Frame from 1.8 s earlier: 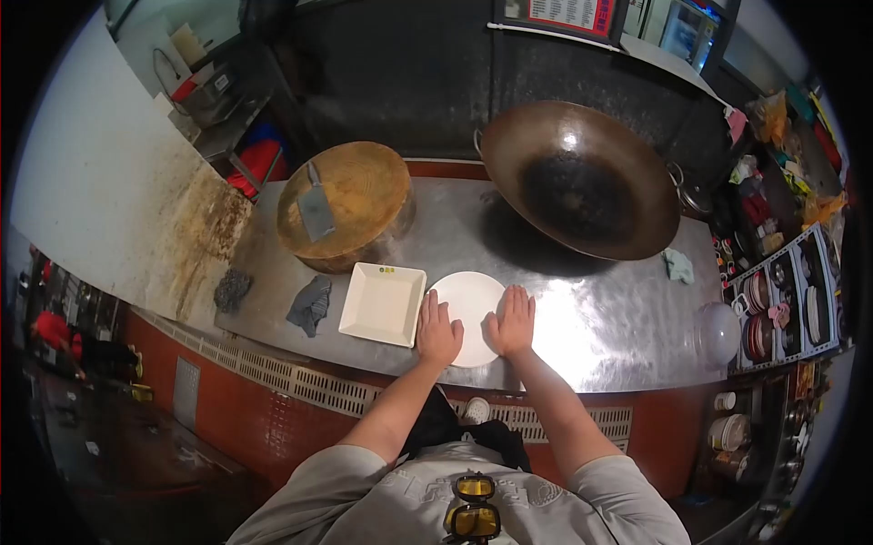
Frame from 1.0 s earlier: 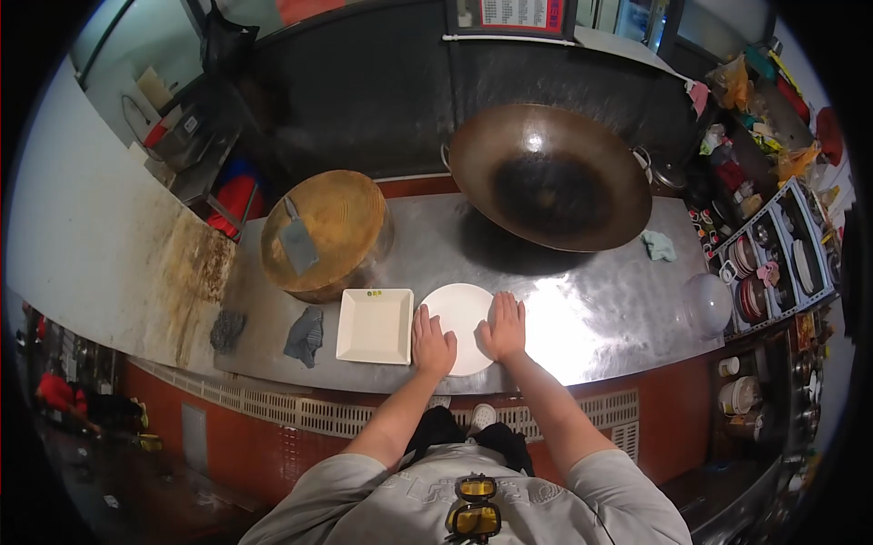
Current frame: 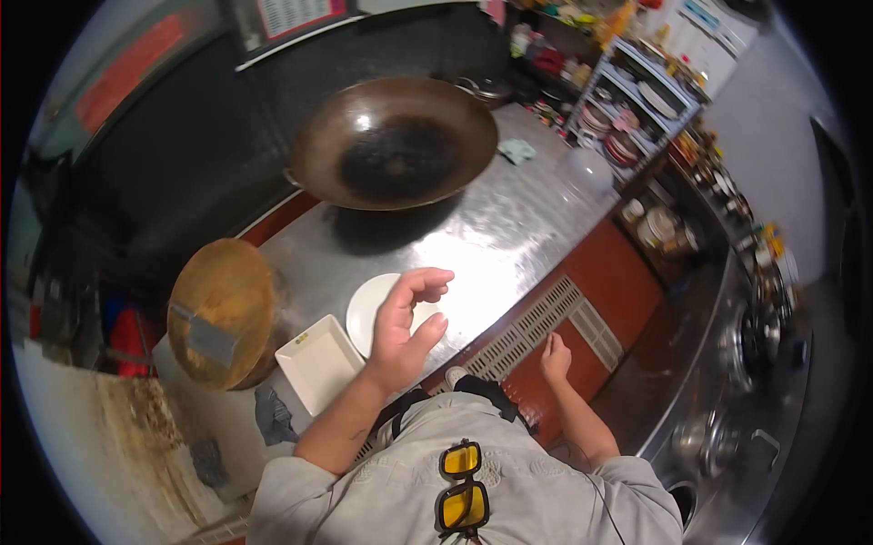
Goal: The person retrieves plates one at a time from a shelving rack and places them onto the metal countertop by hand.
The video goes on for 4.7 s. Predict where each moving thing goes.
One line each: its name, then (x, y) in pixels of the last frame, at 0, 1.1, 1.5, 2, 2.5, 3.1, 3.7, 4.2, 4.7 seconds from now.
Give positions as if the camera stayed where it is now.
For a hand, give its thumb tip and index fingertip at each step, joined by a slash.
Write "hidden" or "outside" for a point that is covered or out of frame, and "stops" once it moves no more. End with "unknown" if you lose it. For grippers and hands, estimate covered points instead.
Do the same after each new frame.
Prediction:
left hand: (444, 321)/(447, 279) (759, 418)/(750, 412) (773, 383)/(774, 367) (786, 363)/(786, 345) (783, 247)/(776, 240) (650, 250)/(646, 250) (668, 231)/(667, 233) (689, 218)/(689, 220) (685, 183)/(685, 185)
right hand: (550, 339)/(551, 334) (564, 435)/(557, 437) (568, 443)/(562, 442) (574, 448)/(570, 444) (584, 429)/(581, 425) (631, 372)/(628, 371) (665, 318)/(661, 318) (695, 261)/(692, 262) (700, 204)/(698, 205)

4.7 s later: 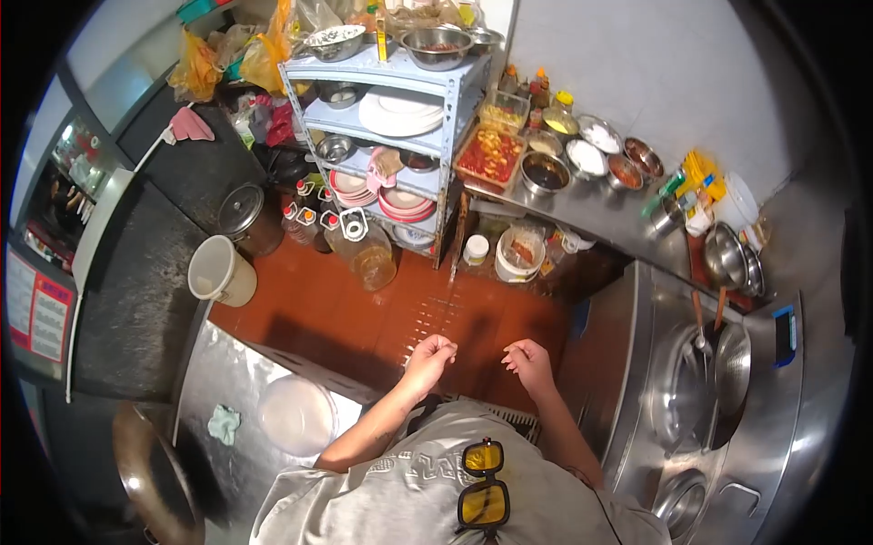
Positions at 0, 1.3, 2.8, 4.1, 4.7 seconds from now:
large white round plate: (404, 106) (404, 106) (392, 97) (297, 257) (342, 441)
left hand: (452, 346)/(452, 352) (373, 145)/(373, 146) (365, 96)/(372, 99) (334, 279)/(328, 278) (405, 466)/(394, 462)
right hand: (513, 349)/(508, 352) (416, 120)/(418, 120) (408, 102)/(411, 108) (340, 218)/(343, 223) (377, 401)/(384, 401)

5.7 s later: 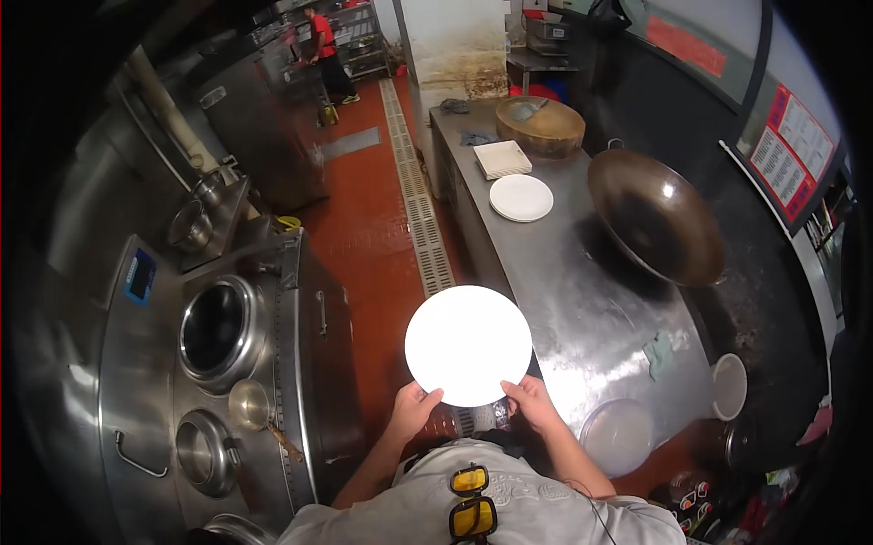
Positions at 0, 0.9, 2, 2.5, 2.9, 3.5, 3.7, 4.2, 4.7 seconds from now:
large white round plate: (468, 346) (523, 287) (548, 258) stops
left hand: (440, 391)/(444, 380) (491, 283)/(496, 286) (503, 245)/(502, 247) (514, 293)/(508, 295) (509, 362)/(502, 358) (489, 482)/(486, 474) (490, 496)/(487, 489) outside outside
right hand: (504, 384)/(504, 391) (533, 301)/(533, 313) (524, 288)/(519, 292) (515, 347)/(508, 349) (502, 416)/(498, 414) (474, 518)/(475, 516) (472, 528)/(474, 526) outside outside

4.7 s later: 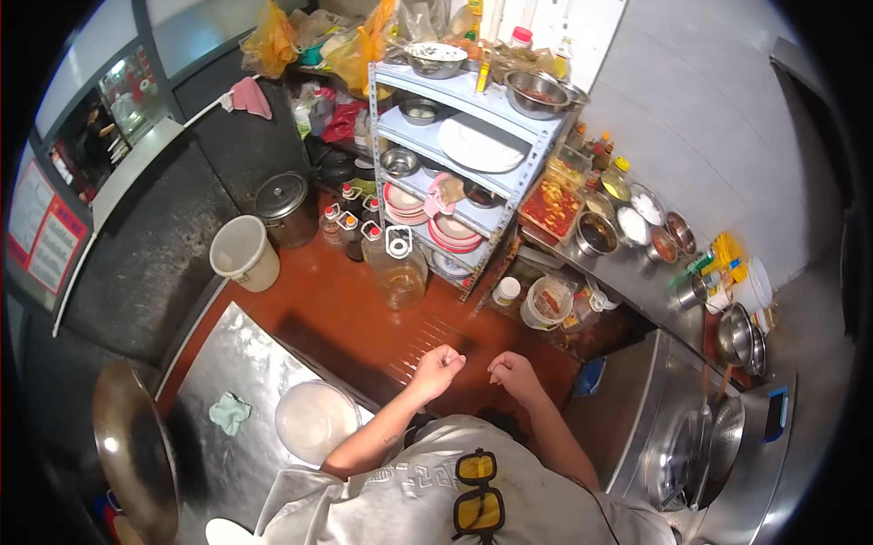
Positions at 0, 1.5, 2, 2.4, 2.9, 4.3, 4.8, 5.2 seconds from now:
large white round plate: (482, 142) (482, 142) (482, 142) (475, 142) (474, 134) (379, 241) (384, 310) (414, 452)
left hand: (462, 359)/(456, 365) (451, 168)/(451, 170) (454, 133)/(447, 139) (455, 128)/(447, 138) (450, 127)/(453, 131) (407, 276)/(400, 274) (430, 344)/(422, 343) (470, 466)/(458, 465)
right hand: (492, 369)/(493, 370) (502, 155)/(501, 153) (503, 149)/(499, 149) (497, 148)/(495, 152) (491, 144)/(492, 148) (429, 226)/(426, 231) (437, 280)/(432, 284) (457, 405)/(452, 407)

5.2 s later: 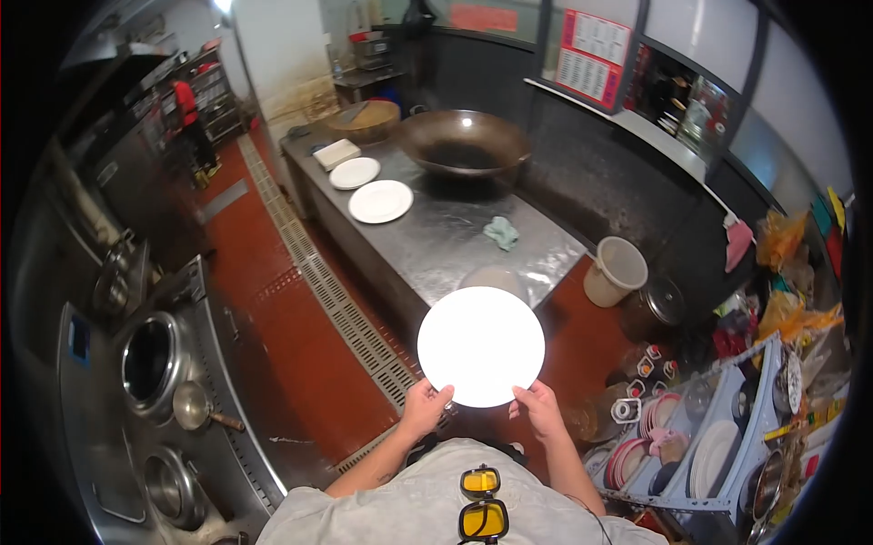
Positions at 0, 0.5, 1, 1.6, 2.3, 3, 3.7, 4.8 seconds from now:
large white round plate: (482, 346) (363, 346) (314, 315) (353, 240) (369, 213) (376, 205) (383, 200) (383, 200)
left hand: (451, 388)/(453, 381) (338, 391)/(342, 386) (299, 350)/(302, 348) (331, 249)/(334, 252) (341, 211)/(345, 214) (344, 208)/(345, 211) (351, 204)/(354, 204) (401, 345)/(397, 346)
right hand: (515, 389)/(512, 387) (394, 377)/(394, 378) (340, 322)/(340, 325) (372, 243)/(373, 248) (370, 213)/(369, 219) (361, 211)/(366, 218) (363, 225)/(364, 229) (395, 393)/(394, 391)

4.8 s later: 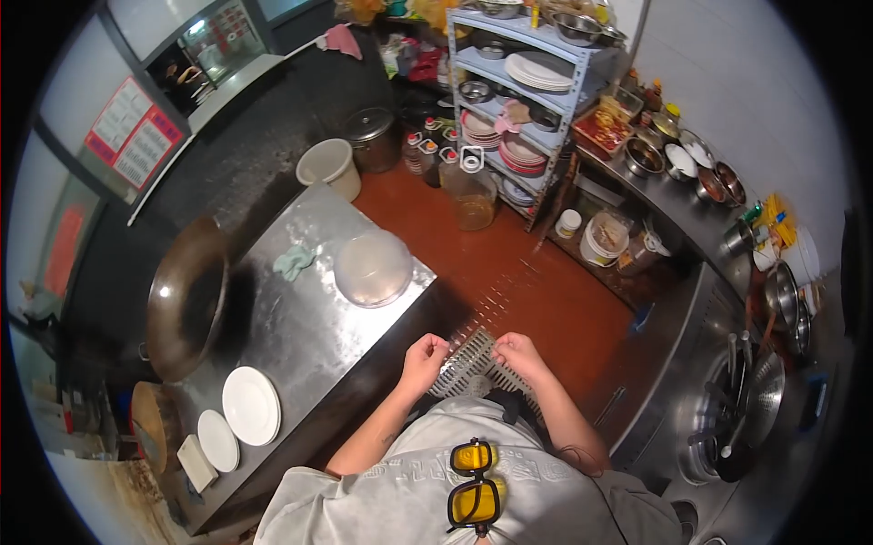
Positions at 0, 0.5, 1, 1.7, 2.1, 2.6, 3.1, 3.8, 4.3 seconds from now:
left hand: (446, 344)/(447, 350) (488, 302)/(488, 304) (511, 186)/(510, 194) (483, 130)/(483, 131) (510, 77)/(507, 79) (527, 64)/(522, 65) (524, 59)/(516, 61) stops
right hand: (497, 346)/(495, 348) (532, 309)/(531, 312) (552, 192)/(550, 198) (528, 89)/(530, 91) (544, 67)/(542, 70) (553, 69)/(547, 71) stops

